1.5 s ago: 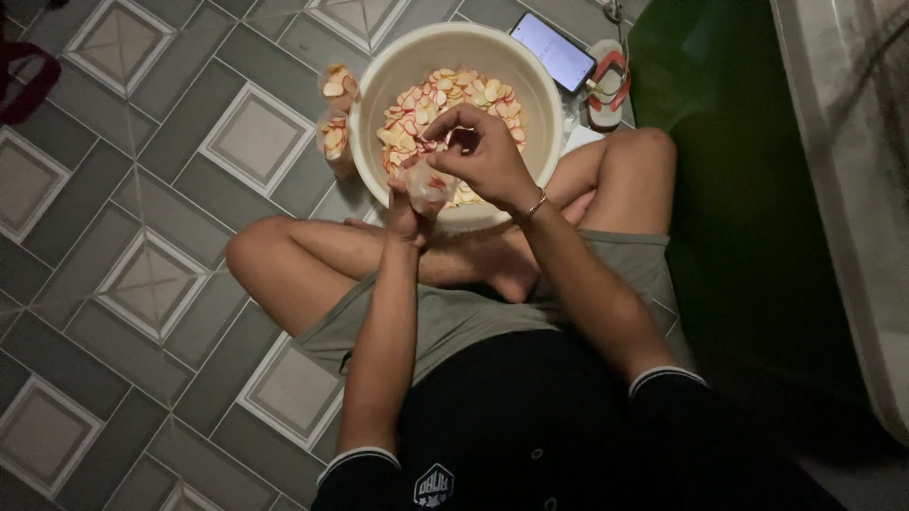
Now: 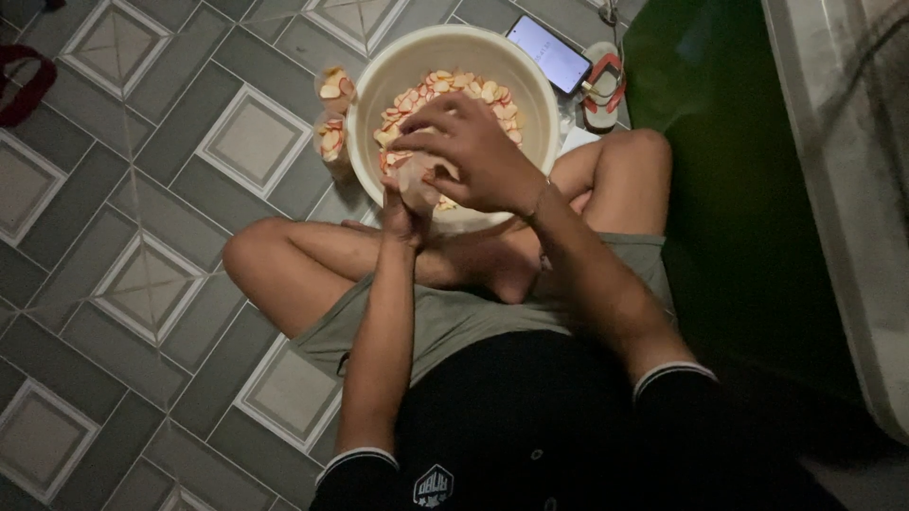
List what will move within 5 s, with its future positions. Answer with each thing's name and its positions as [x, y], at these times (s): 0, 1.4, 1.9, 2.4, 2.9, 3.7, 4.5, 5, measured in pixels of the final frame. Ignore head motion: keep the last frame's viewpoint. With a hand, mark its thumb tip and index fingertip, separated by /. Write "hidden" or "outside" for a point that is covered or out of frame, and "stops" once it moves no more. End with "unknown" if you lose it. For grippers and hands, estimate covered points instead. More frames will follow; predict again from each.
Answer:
handful of red-edged crackers: hidden hidden hidden hidden hidden hidden [457, 137] [479, 146]
left hand: [381, 175]/[417, 156] [388, 181]/[417, 163] [359, 185]/[403, 163] [358, 184]/[400, 160] [355, 183]/[401, 154] stops
right hand: [435, 177]/[398, 147] [434, 138]/[431, 135] [430, 205]/[449, 170] [455, 208]/[457, 200] [427, 163]/[412, 135] [433, 156]/[423, 137] [461, 124]/[454, 116] [478, 111]/[474, 131]

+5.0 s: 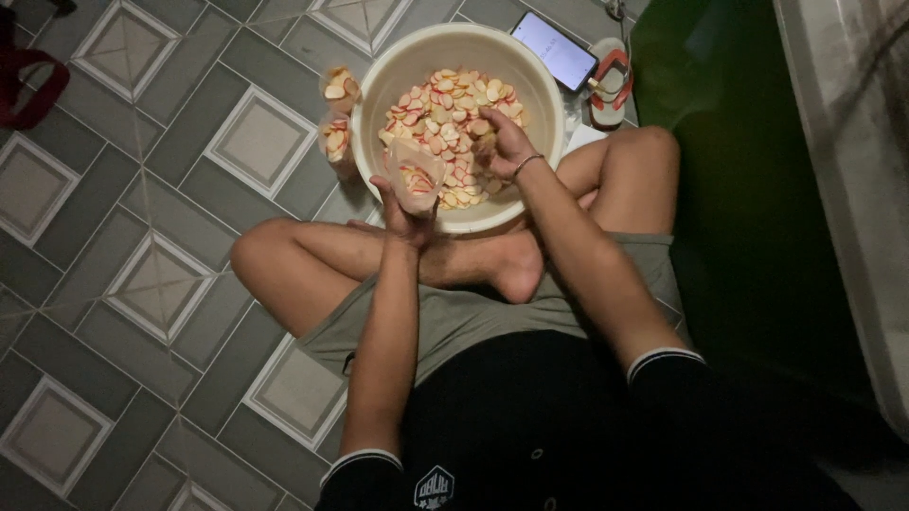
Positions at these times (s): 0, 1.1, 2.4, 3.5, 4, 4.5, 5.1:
clear plastic bag of crackers: [415, 176] [416, 177] [433, 174] [435, 173] [432, 172] [430, 169] [403, 164]
handful of red-edged crackers: [484, 145] [480, 152] [462, 111] [457, 114] [454, 118] hidden hidden
left hand: [360, 176]/[407, 151] [362, 176]/[410, 153] [390, 175]/[425, 156] [387, 177]/[422, 158] [389, 176]/[423, 152] [385, 176]/[420, 155] [373, 183]/[405, 165]
right hand: [483, 110]/[479, 130] [493, 111]/[475, 136] [467, 62]/[459, 99] [458, 65]/[456, 96] [458, 65]/[444, 100] [433, 93]/[429, 97] [431, 124]/[435, 107]

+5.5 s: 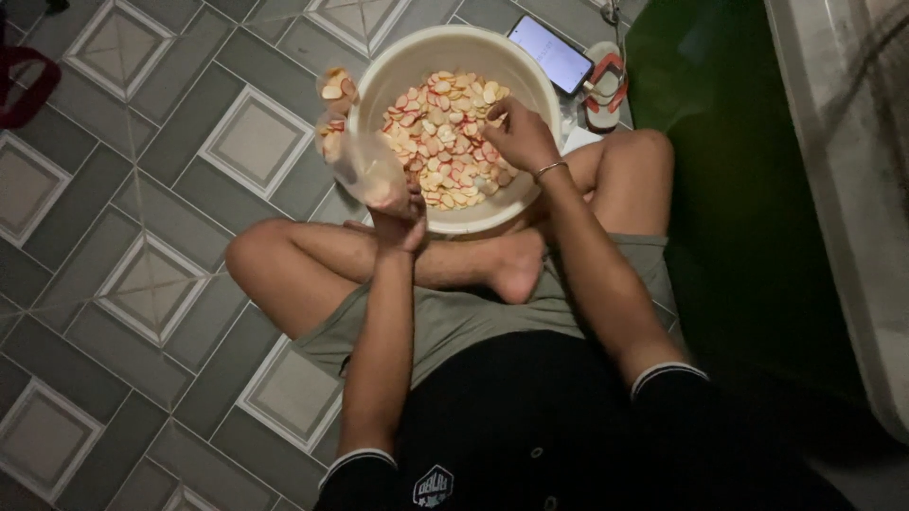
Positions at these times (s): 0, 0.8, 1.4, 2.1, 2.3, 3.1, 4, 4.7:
clear plastic bag of crackers: [374, 173] [394, 170] [392, 172] [391, 172] [391, 171] [408, 169] [420, 170] [419, 170]
handful of red-edged crackers: hidden hidden hidden hidden [445, 156] [494, 147] [489, 143] hidden
left hand: [362, 190]/[399, 170] [357, 185]/[397, 172] [353, 185]/[398, 173] [354, 186]/[397, 176] [354, 186]/[397, 175] [362, 180]/[405, 166] [373, 184]/[418, 163] [384, 186]/[414, 165]
right hand: [487, 133]/[492, 123] [440, 151]/[439, 140] [437, 159]/[433, 146] [443, 167]/[439, 161] [445, 157]/[442, 145] [493, 126]/[486, 139] [488, 102]/[495, 124] [460, 97]/[467, 124]

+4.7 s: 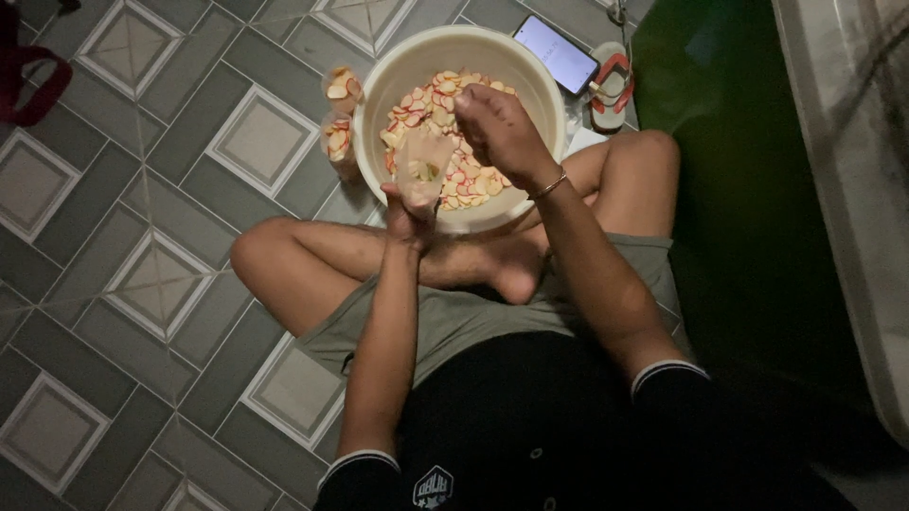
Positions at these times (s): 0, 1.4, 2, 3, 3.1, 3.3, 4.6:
clear plastic bag of crackers: [422, 169] [406, 169] [384, 172] [408, 159] [411, 159] [412, 163] [437, 178]
handful of red-edged crackers: hidden [491, 133] [483, 176] [494, 164] [496, 161] [501, 151] hidden
left hand: [387, 185]/[417, 164] [376, 186]/[407, 169] [398, 189]/[415, 175] [388, 183]/[403, 177] [395, 185]/[403, 184] [385, 187]/[400, 186] [489, 190]/[435, 151]
right hand: [463, 98]/[470, 125] [497, 95]/[483, 112] [489, 133]/[467, 172] [494, 148]/[486, 135] [492, 144]/[481, 130] [502, 127]/[483, 127] [451, 155]/[446, 166]

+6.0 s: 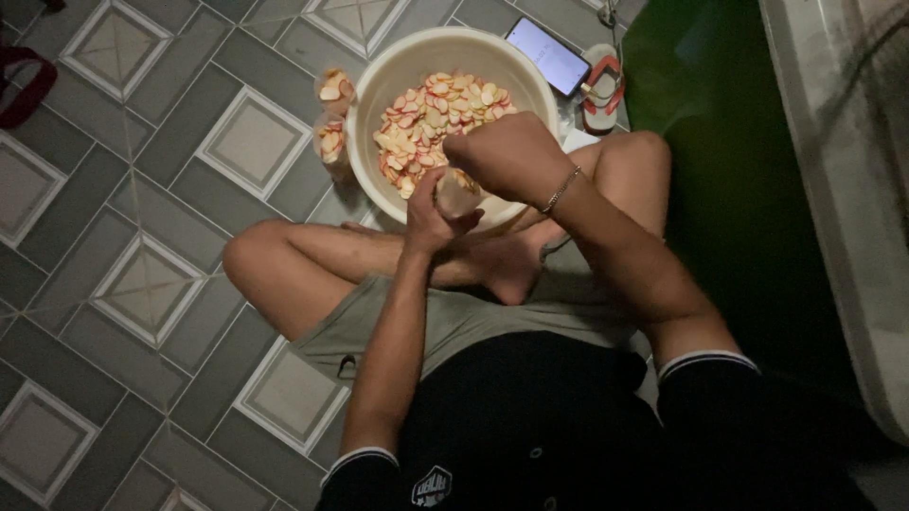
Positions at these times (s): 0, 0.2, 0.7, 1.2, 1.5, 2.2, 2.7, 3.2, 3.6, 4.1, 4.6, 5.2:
clear plastic bag of crackers: [456, 190] [455, 187] [434, 174] [431, 174] [436, 173] [439, 176] [432, 171] [435, 171] [441, 172] [438, 174] [433, 174] [398, 172]
left hand: [483, 216]/[453, 173] [486, 216]/[454, 178] [463, 190]/[421, 163] [460, 194]/[424, 165] [460, 195]/[426, 165] [465, 200]/[431, 167] [457, 196]/[422, 163] [458, 197]/[424, 162] [459, 199]/[425, 159] [460, 201]/[428, 160] [459, 199]/[423, 162] [441, 191]/[403, 170]
right hand: [461, 160]/[456, 153] [452, 147]/[451, 141] [483, 144]/[475, 134] [488, 156]/[477, 134] [484, 155]/[468, 144] [457, 148]/[453, 139] [482, 122]/[458, 120] [481, 117]/[468, 100] [476, 96]/[468, 84] [445, 100]/[436, 81] [426, 126]/[413, 97] [445, 194]/[445, 167]

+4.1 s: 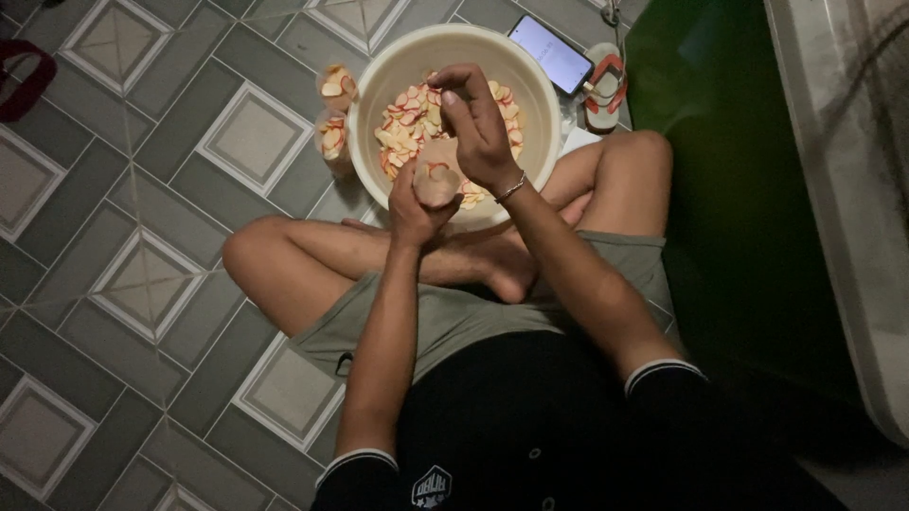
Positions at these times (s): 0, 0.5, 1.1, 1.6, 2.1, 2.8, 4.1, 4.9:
clear plastic bag of crackers: [436, 173] [431, 174] [396, 171] [403, 170] [401, 170] [404, 167] [397, 163] [419, 157]
handful of red-edged crackers: hidden hidden hidden hidden hidden hidden [484, 147] [496, 110]
left hand: [459, 201]/[427, 159] [457, 199]/[422, 161] [439, 190]/[401, 169] [440, 187]/[406, 171] [441, 186]/[401, 173] [444, 188]/[406, 169] [432, 184]/[393, 161] [454, 187]/[423, 153]
right hand: [446, 100]/[437, 81] [426, 126]/[413, 97] [442, 193]/[442, 166] [447, 197]/[447, 182] [454, 182]/[454, 177] [455, 207]/[462, 175] [480, 131]/[482, 135] [500, 78]/[487, 100]

